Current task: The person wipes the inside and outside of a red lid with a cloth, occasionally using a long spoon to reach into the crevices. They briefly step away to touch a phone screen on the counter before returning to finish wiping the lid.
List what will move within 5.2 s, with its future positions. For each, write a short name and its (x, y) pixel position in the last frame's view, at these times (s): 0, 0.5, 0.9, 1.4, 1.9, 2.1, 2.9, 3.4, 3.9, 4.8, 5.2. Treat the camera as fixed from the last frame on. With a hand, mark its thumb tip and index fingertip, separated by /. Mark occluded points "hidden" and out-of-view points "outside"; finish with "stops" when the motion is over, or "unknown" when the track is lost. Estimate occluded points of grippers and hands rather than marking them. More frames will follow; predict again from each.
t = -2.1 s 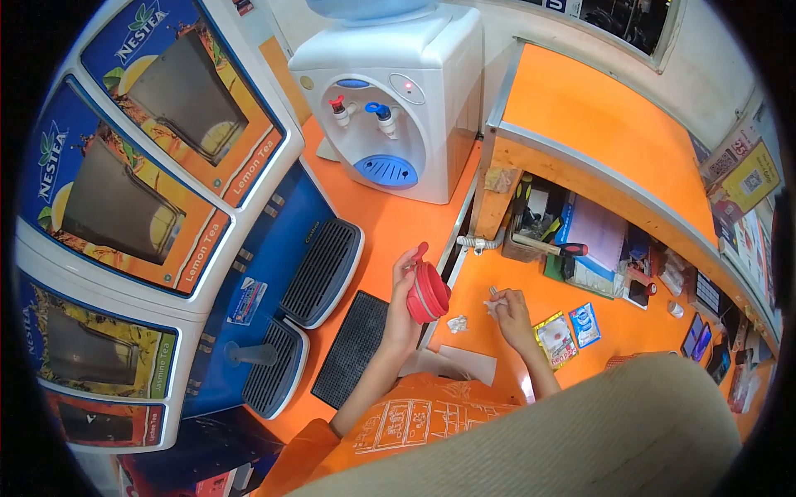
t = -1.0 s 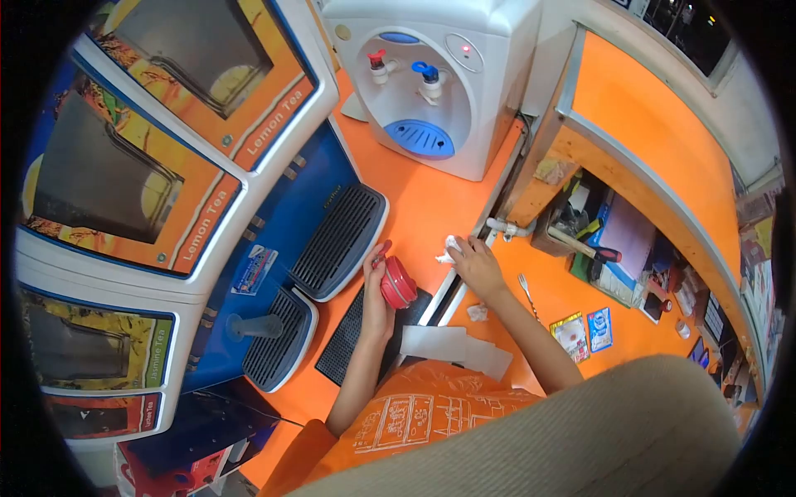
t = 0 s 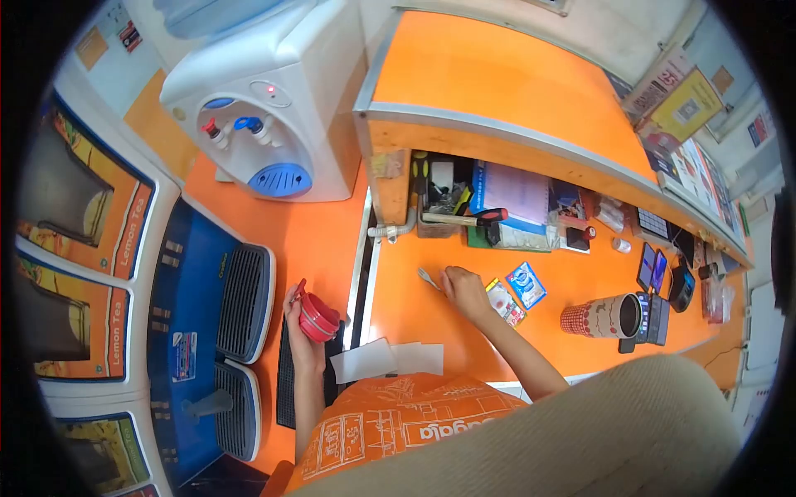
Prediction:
red lid with loop handle: (317, 318) (327, 315) (325, 318) (328, 318) (308, 333) (297, 331) (270, 204) (289, 210) (289, 207) (295, 226) (290, 271)
small crumpled tissue: (414, 292) (434, 274) (449, 261) hidden hidden hidden hidden hidden hidden hidden hidden
white wiping tissue sheet: (363, 362) (363, 362) (363, 362) (363, 362) (361, 361) (356, 344) (247, 165) (264, 166) (263, 166) (271, 175) (308, 186)
left hand: (295, 299)/(298, 284) (305, 294)/(308, 279) (302, 299)/(305, 281) (305, 298)/(307, 281) (282, 316)/(286, 300) (270, 315)/(272, 298) (240, 194)/(258, 170) (269, 185)/(281, 174) (270, 183)/(276, 172) (284, 209)/(275, 187) (285, 259)/(280, 226)
right hand: (444, 274)/(447, 272) (441, 278)/(445, 263) (455, 272)/(451, 258) (456, 255)/(460, 237) (380, 343)/(383, 329) (370, 334)/(368, 326) (266, 147)/(250, 101) (245, 131)/(245, 121) (248, 135)/(246, 127) (286, 166)/(291, 155) (303, 174)/(299, 172)

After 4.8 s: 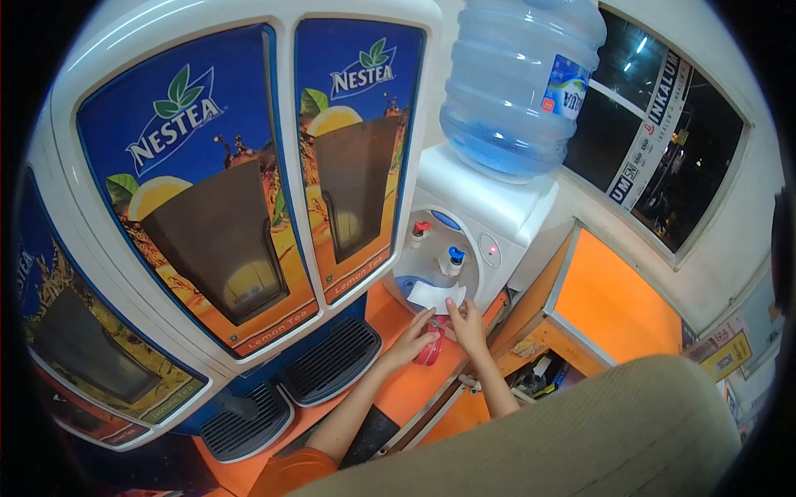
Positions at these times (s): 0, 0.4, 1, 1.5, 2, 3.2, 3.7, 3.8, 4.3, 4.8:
red lid with loop handle: (430, 344) (414, 375) (440, 404) (447, 406) (458, 416) (474, 419) (476, 424) (481, 426) (481, 427) (471, 412)
white wiping tissue sheet: (437, 296) (463, 326) (465, 423) (458, 446) (468, 452) (468, 446) (473, 458) (478, 459) (499, 446) (473, 441)
left hand: (434, 329)/(431, 305) (420, 366)/(427, 339) (445, 398)/(442, 367) (452, 411)/(449, 373) (463, 430)/(466, 389) (444, 407)/(470, 401) (481, 434)/(480, 394) (476, 438)/(484, 393) (482, 472)/(497, 416) (455, 422)/(468, 385)
right hand: (454, 299)/(460, 293) (465, 315)/(461, 311) (461, 430)/(463, 393) (461, 436)/(464, 419) (467, 440)/(486, 426) (470, 444)/(480, 443) (467, 448)/(489, 450) (470, 448)/(494, 452) (497, 434)/(521, 434) (467, 434)/(490, 438)

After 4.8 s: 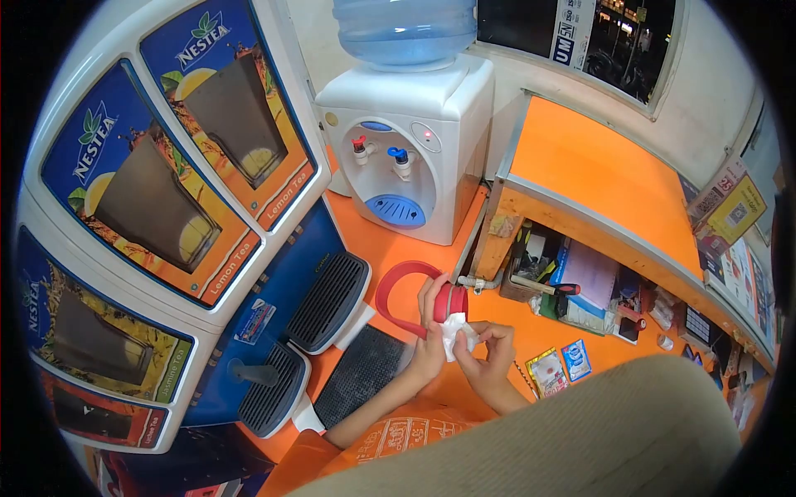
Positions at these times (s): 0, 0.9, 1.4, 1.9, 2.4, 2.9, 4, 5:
red lid with loop handle: (449, 304) (446, 327) (447, 355) (454, 349) (472, 379) (530, 415) (640, 453) (604, 390)
white wiping tissue sheet: (456, 335) (467, 327) (496, 291) (521, 320) (531, 377) (543, 409) hidden hidden
left hand: (429, 317)/(442, 277) (422, 289)/(458, 296) (434, 319)/(465, 328) (434, 311)/(472, 312) (441, 356)/(483, 329) (506, 422)/(544, 381) (632, 473)/(647, 448) (607, 403)/(599, 368)
right hand: (456, 331)/(481, 331) (480, 341)/(485, 342) (500, 299)/(508, 285) (528, 331)/(524, 291) (539, 382)/(553, 350) (543, 413)/(550, 405) (609, 431)/(613, 425) (688, 399)/(695, 385)

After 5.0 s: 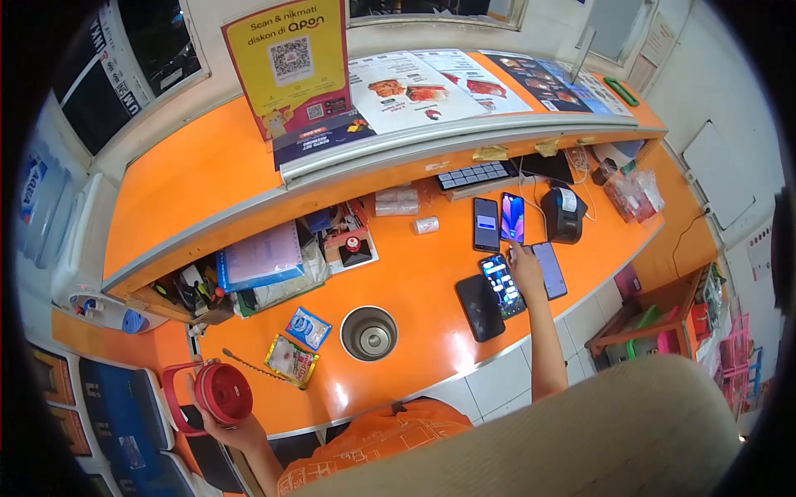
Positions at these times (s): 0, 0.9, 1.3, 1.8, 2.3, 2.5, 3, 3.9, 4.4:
red lid with loop handle: (224, 393) (236, 367) (241, 356) (241, 361) (236, 419) (213, 458) (170, 491) (138, 483) (135, 482)
white wiping tissue sheet: hidden hidden hidden hidden (274, 381) (217, 442) (173, 477) (149, 489) (141, 462)
right hand: (516, 256)/(511, 236) (498, 205)/(493, 195) (499, 216)/(493, 209) (506, 213)/(503, 200) (279, 380)/(266, 353) (223, 442)/(207, 428) (181, 476)/(167, 477) (152, 484)/(143, 488) (146, 463)/(135, 461)

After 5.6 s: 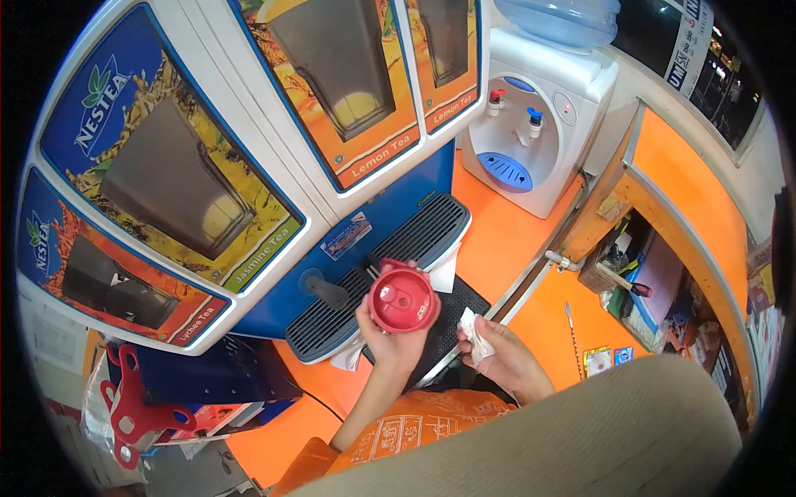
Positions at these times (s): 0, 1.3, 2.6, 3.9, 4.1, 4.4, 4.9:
red lid with loop handle: (403, 301) (443, 326) (451, 339) (569, 386) (593, 438) (633, 477) (657, 477)
white wiping tissue sheet: (474, 335) (482, 311) (464, 340) hidden hidden hidden hidden
left hand: (367, 291)/(392, 262) (419, 312)/(453, 301) (432, 321)/(461, 316) (594, 357)/(600, 368) (628, 396)/(630, 405) (666, 440)/(664, 447) (686, 447)/(681, 455)
right hand: (480, 315)/(461, 324) (499, 320)/(496, 308) (475, 344)/(472, 334) (566, 417)/(573, 406) (598, 451)/(605, 442) unknown

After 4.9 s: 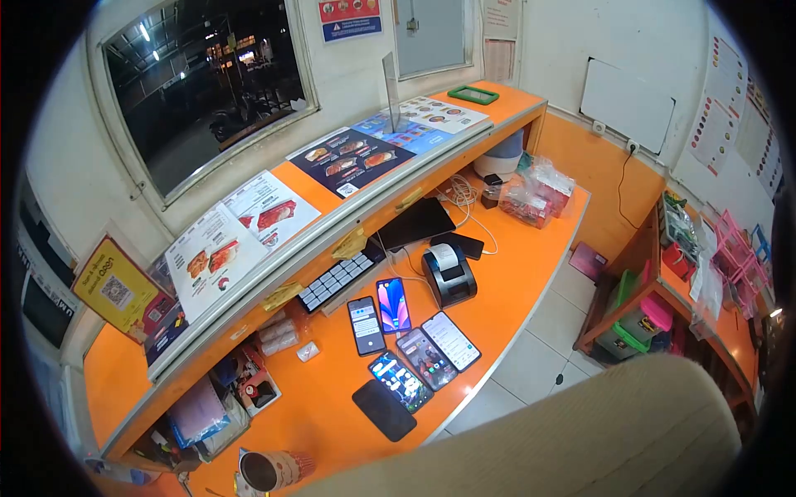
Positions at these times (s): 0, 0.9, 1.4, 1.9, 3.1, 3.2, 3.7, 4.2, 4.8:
red lid with loop handle: (371, 462) (432, 358) (438, 323) (439, 301) (454, 314) (456, 317) (435, 331) (397, 482) hidden
white wiping tissue sheet: hidden hidden hidden hidden (469, 325) (475, 330) (455, 355) (432, 487) outside
left hand: (343, 414)/(367, 406) (401, 343)/(421, 335) (411, 321)/(429, 314) (412, 301)/(439, 290) (440, 308)/(450, 304) (433, 310)/(444, 305) (406, 328)/(421, 317) (360, 494)/(371, 470) unknown

